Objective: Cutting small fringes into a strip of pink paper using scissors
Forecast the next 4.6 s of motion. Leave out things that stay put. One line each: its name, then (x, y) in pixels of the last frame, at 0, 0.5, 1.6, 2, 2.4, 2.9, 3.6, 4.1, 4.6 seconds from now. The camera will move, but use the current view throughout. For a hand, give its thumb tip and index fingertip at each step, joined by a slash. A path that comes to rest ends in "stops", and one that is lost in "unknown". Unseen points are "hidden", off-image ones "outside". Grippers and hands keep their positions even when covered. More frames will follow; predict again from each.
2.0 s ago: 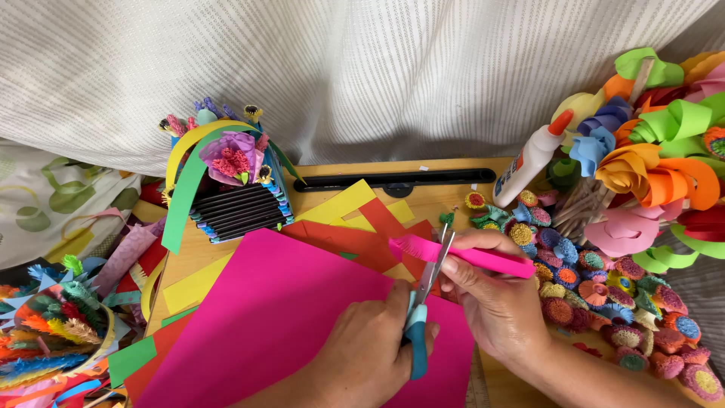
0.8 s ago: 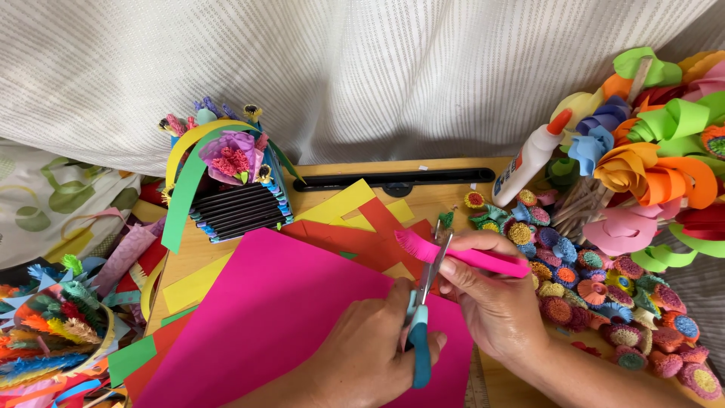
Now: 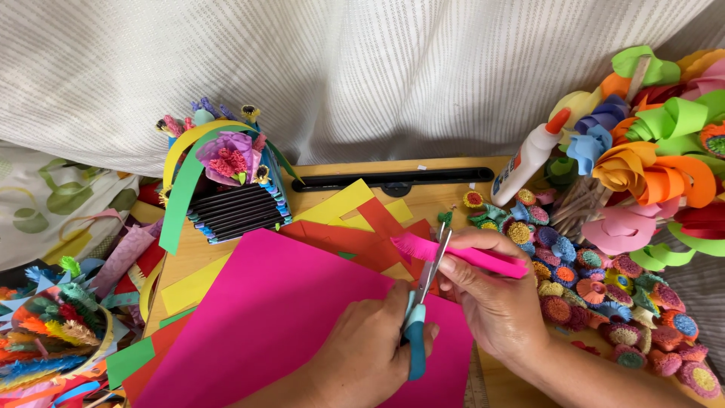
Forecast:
teal-handled scissors: (420, 295) (421, 296) (386, 297) (334, 203) (401, 189) (354, 161) (354, 162) (346, 154) (358, 164)
pink paper strip: (460, 255) (462, 255) (492, 226) (471, 233) (483, 239) (463, 225) (451, 219) (454, 215) (461, 227)
left hand: (435, 330)/(415, 311) (439, 332)/(419, 317) (406, 356)/(386, 343) (389, 246)/(363, 210) (425, 247)/(415, 213) (391, 231)/(379, 196) (383, 222)/(369, 190) (368, 216)/(365, 182) (373, 217)/(370, 187)
right hand: (445, 264)/(453, 246) (445, 263)/(450, 251) (484, 225)/(492, 218) (476, 234)/(479, 229) (477, 241)/(483, 234) (463, 231)/(449, 196) (416, 230)/(406, 195) (422, 216)/(420, 199) (401, 236)/(407, 201)

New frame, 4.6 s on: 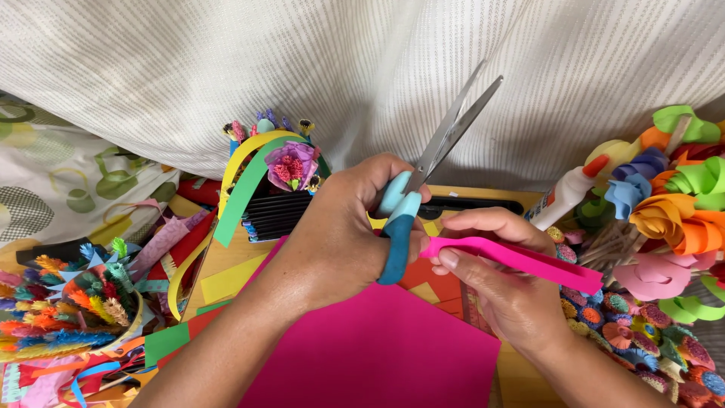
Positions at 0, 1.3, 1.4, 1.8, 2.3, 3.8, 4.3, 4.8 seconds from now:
teal-handled scissors: (413, 185) (414, 179) (423, 194) (428, 194) (423, 194) (409, 298) stops
pink paper strip: (504, 254) (487, 234) (487, 236) (487, 242) (478, 240) (449, 241) (443, 253) (440, 254)
left hand: (422, 235)/(423, 207) (414, 233)/(406, 215) (421, 239)/(410, 224) (427, 246)/(413, 226) (418, 242)/(409, 224) (443, 341)/(407, 323) (439, 338)/(423, 286) (438, 336)/(415, 298)
right hand: (442, 256)/(450, 224) (457, 233)/(456, 221) (455, 237)/(453, 224) (468, 238)/(448, 228) (464, 242)/(448, 228) (444, 244)/(448, 230) (431, 259)/(443, 244) (428, 260)/(439, 247)

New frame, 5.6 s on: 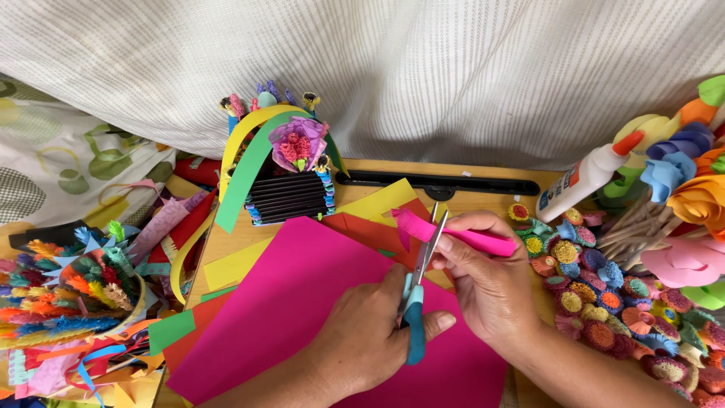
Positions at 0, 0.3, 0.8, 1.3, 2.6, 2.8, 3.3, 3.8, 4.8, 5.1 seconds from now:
teal-handled scissors: (416, 282) (415, 282) (415, 282) (418, 294) (424, 292) stops
pink paper strip: (453, 236) (452, 235) (454, 237) (455, 246) stops
left hand: (450, 318)/(433, 271) (449, 320)/(435, 272) (448, 319)/(434, 269) (458, 355)/(421, 289) (448, 339)/(412, 318) (446, 337)/(412, 319) (443, 334)/(412, 319) (443, 334)/(412, 321) (449, 336)/(414, 324) (450, 340)/(417, 321)
right hand: (441, 243)/(453, 230) (441, 243)/(452, 231) (441, 243)/(452, 231) (446, 254)/(454, 237) (453, 258)/(466, 244) (450, 258)/(465, 245) (449, 255)/(462, 245) (450, 257)/(463, 246) (455, 254)/(466, 243) (457, 257)/(467, 243)

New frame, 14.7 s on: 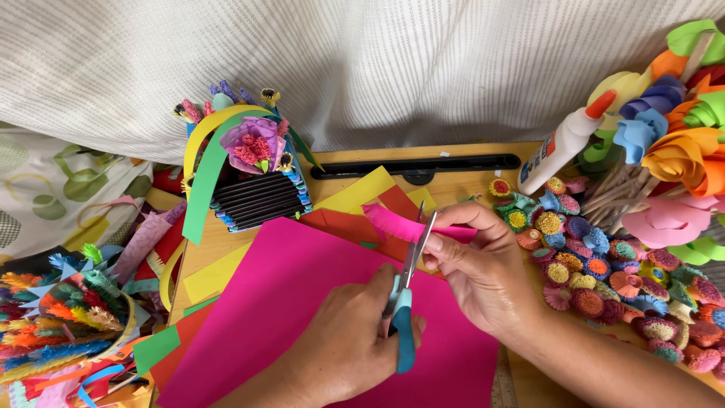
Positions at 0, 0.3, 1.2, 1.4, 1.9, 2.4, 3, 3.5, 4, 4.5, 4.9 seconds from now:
left hand: (422, 326)/(395, 311) (411, 314)/(393, 307) (397, 318)/(389, 305) (414, 331)/(393, 317) (416, 332)/(394, 320) (413, 325)/(394, 309) (397, 312)/(388, 300) (404, 322)/(392, 306) (414, 325)/(399, 313) stops

